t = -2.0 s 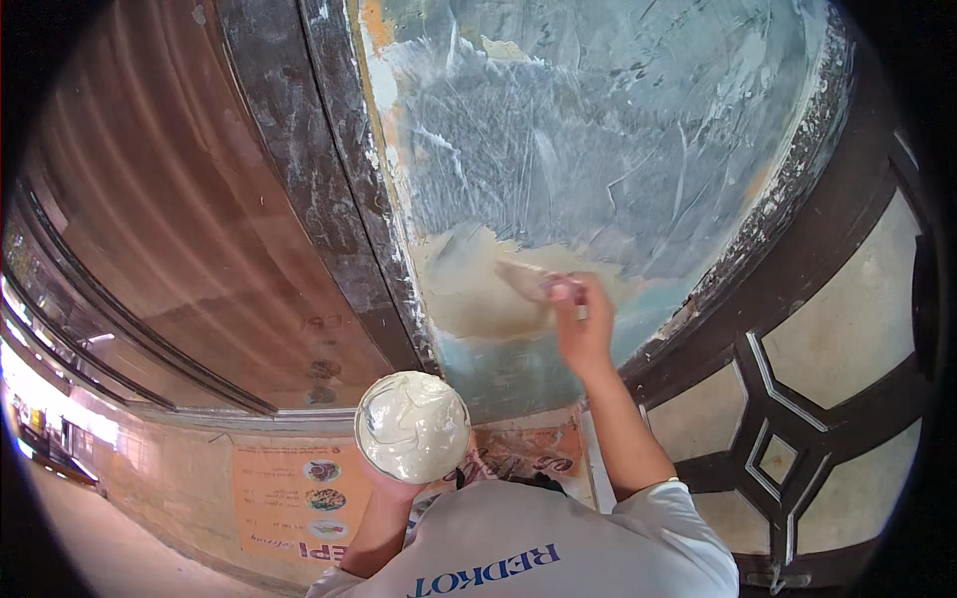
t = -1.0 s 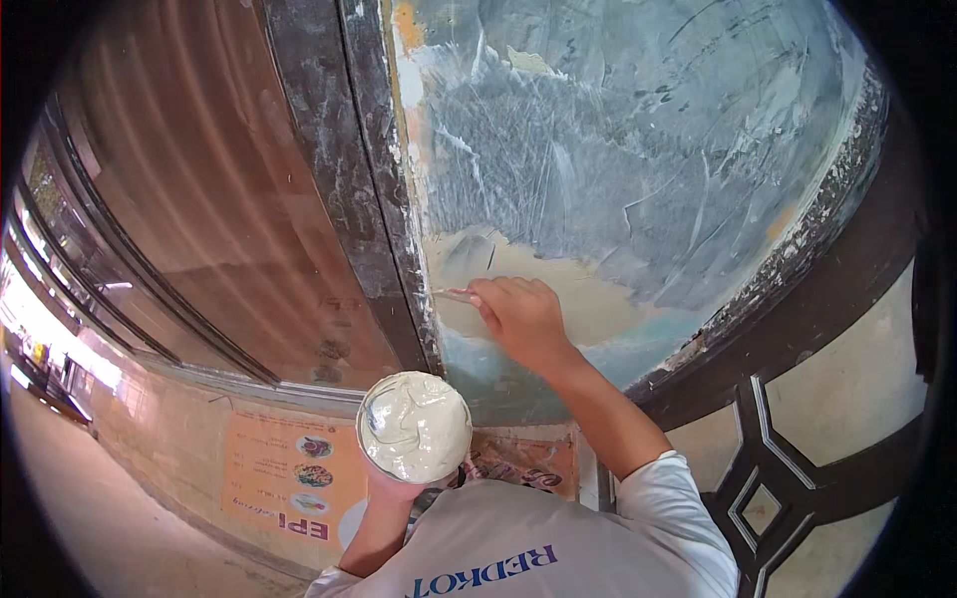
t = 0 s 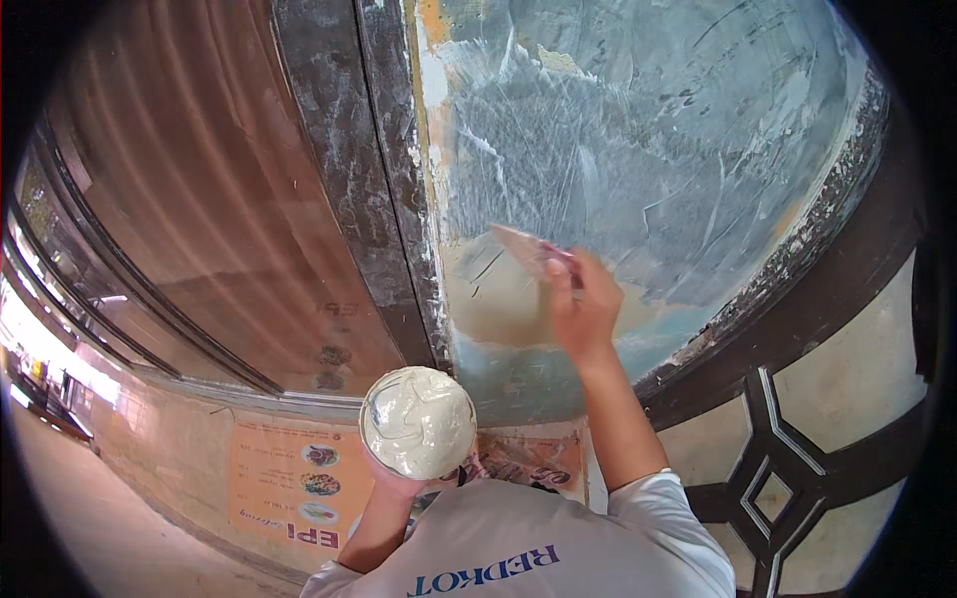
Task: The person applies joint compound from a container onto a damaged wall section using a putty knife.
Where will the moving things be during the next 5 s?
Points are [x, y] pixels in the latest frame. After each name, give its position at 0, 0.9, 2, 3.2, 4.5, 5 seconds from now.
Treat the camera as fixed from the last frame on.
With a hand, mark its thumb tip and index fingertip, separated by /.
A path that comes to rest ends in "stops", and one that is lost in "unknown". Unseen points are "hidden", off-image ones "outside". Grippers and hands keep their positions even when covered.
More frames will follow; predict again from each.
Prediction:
round tub of joint compound: [419, 423] [458, 424] [509, 404] [526, 402] [494, 392] [464, 393]
red putty knife: [535, 256] [497, 353] [613, 364] [572, 370] [563, 336] [551, 351]
left hand: [371, 410]/[409, 379] [407, 412]/[444, 378] [433, 409]/[488, 356] [459, 398]/[511, 356] [430, 394]/[473, 351] unknown
right hand: [552, 268]/[560, 260] [499, 326]/[503, 322] [627, 344]/[622, 322] [603, 364]/[590, 354] [568, 327]/[557, 301] [574, 347]/[563, 325]

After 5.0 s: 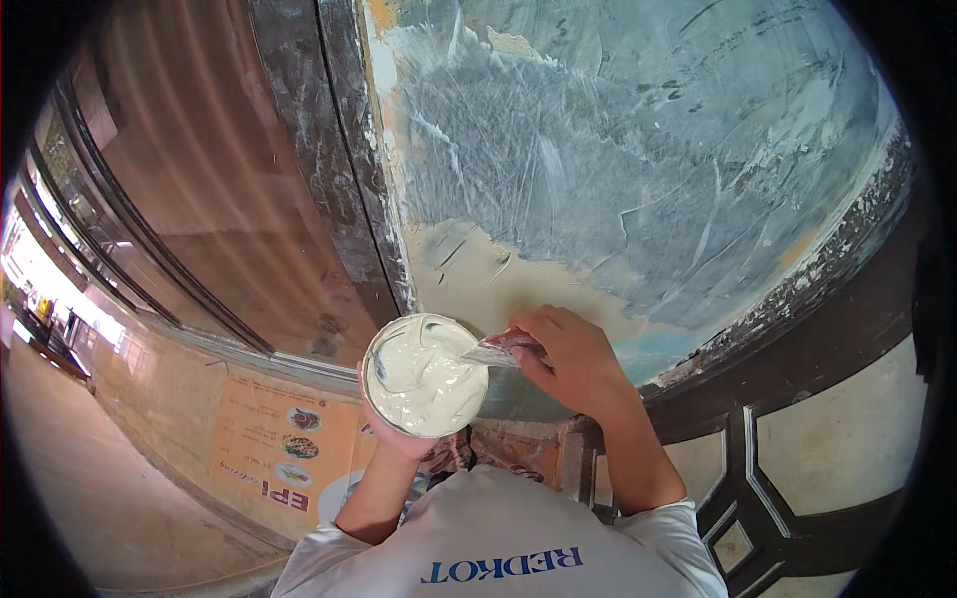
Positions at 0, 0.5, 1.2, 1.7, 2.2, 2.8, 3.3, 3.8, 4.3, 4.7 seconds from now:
round tub of joint compound: [414, 378] [387, 374] [366, 377] [358, 381] [350, 385] [354, 388] [357, 391] stops
red putty knife: [501, 350] [499, 331] [500, 277] [520, 270] [508, 281] [517, 277] [517, 279] [531, 276] [491, 287] [490, 272]
right hand: [527, 350]/[518, 325] [521, 332]/[523, 306] [518, 282]/[530, 274] [526, 282]/[538, 279] [520, 288]/[532, 280] [529, 281]/[542, 273] [526, 284]/[538, 277] [541, 283]/[552, 278] [513, 288]/[524, 278] [515, 279]/[523, 268]

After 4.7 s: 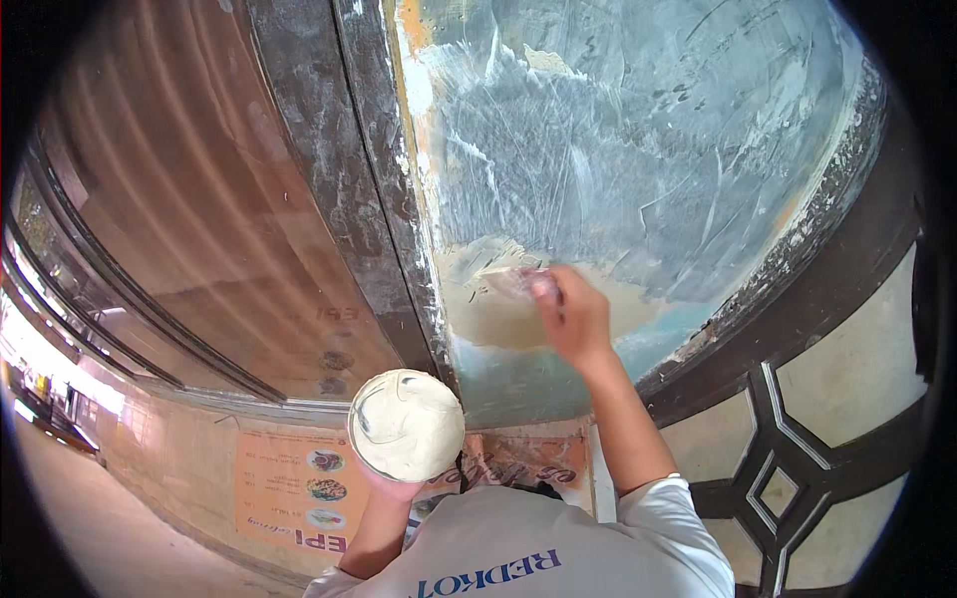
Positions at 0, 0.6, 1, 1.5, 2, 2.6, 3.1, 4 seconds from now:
round tub of joint compound: [407, 426] [411, 422] [417, 411] [424, 416] [435, 426] [455, 424] [468, 434] [448, 424]
red putty knife: [517, 283] [522, 316] [479, 368] [523, 350] [545, 375] [542, 367] [506, 342] [545, 371]
left hand: [350, 422]/[388, 385] [365, 427]/[394, 383] [389, 421]/[401, 374] [372, 413]/[404, 376] [368, 429]/[408, 382] [378, 416]/[428, 373] [395, 420]/[455, 381] [377, 423]/[423, 379]
right hand: [543, 285]/[549, 273] [545, 316]/[543, 304] [496, 401]/[481, 389] [542, 330]/[537, 317] [546, 353]/[526, 342] [540, 352]/[528, 330] [510, 326]/[497, 302] [557, 374]/[564, 349]

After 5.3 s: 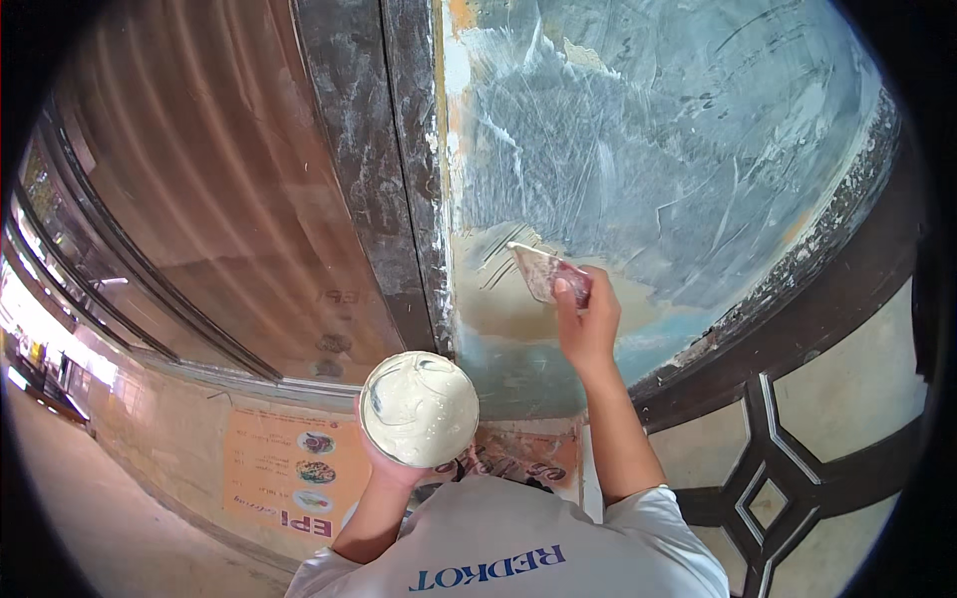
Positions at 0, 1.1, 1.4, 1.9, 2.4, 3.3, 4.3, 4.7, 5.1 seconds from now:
round tub of joint compound: [419, 410] [417, 402] [431, 402] [454, 411] [448, 406] [427, 411] stops
red putty knife: [549, 275] [547, 286] [483, 336] [508, 375] [570, 378] [600, 281] [611, 278] [544, 288] [511, 307]
left hand: [362, 393]/[403, 361] [362, 385]/[402, 356] [385, 391]/[418, 362] [393, 399]/[434, 368] [388, 397]/[429, 362] [361, 401]/[411, 365] [367, 408]/[412, 367] stops
right hand: [558, 283]/[564, 273] [569, 282]/[574, 272] [486, 319]/[488, 308] [506, 358]/[502, 345] [564, 362]/[565, 350] [601, 290]/[606, 285] [605, 291]/[605, 287] [565, 293]/[568, 283] [543, 298]/[548, 291]

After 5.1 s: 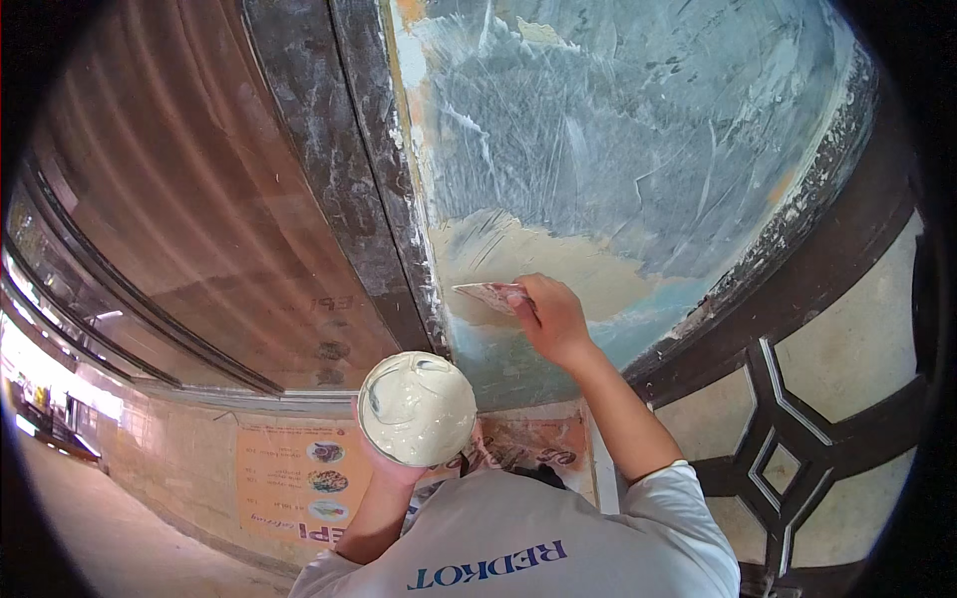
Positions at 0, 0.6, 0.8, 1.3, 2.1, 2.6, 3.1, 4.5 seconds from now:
round tub of joint compound: [417, 410] [416, 409] [412, 411] [410, 413] [419, 410] [444, 411] [471, 412] [425, 417]
red putty knife: [495, 296] [543, 245] [536, 242] [523, 252] [545, 258] [581, 259] [563, 270] [476, 276]
left hand: [357, 419]/[400, 370] [354, 406]/[393, 366] [351, 407]/[390, 368] [361, 399]/[394, 368] [372, 399]/[399, 367] unknown
right hand: [526, 283]/[531, 275] [556, 254]/[552, 248] [550, 247]/[551, 242] [556, 248]/[556, 242] [557, 259]/[561, 259] [593, 263]/[591, 262] [580, 273]/[578, 270] [508, 268]/[508, 258]

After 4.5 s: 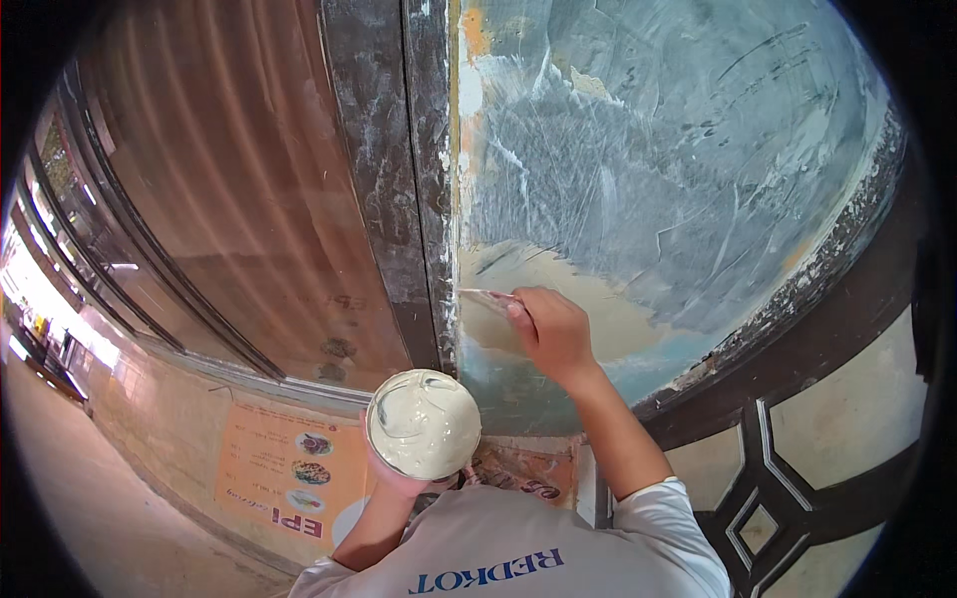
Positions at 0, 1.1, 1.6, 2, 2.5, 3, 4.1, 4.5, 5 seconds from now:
round tub of joint compound: [423, 425] [443, 433] [459, 442] [479, 446] [499, 455] hidden [510, 466] [480, 446] [454, 437]
red putty knife: [493, 300] [532, 314] [564, 311] [589, 312] [590, 324] [586, 327] [637, 287] [604, 295] [616, 287]
left hand: [361, 426]/[405, 383] [381, 421]/[425, 390] [399, 430]/[441, 397] [419, 440]/[459, 403] [441, 450]/[481, 414] unknown
right hand: [524, 297]/[525, 288] [565, 310]/[564, 303] [587, 315]/[587, 311] [591, 326]/[596, 321] [604, 338]/[603, 330] [604, 338]/[599, 327] [656, 301]/[649, 289] [627, 302]/[621, 291] [631, 299]/[621, 288]

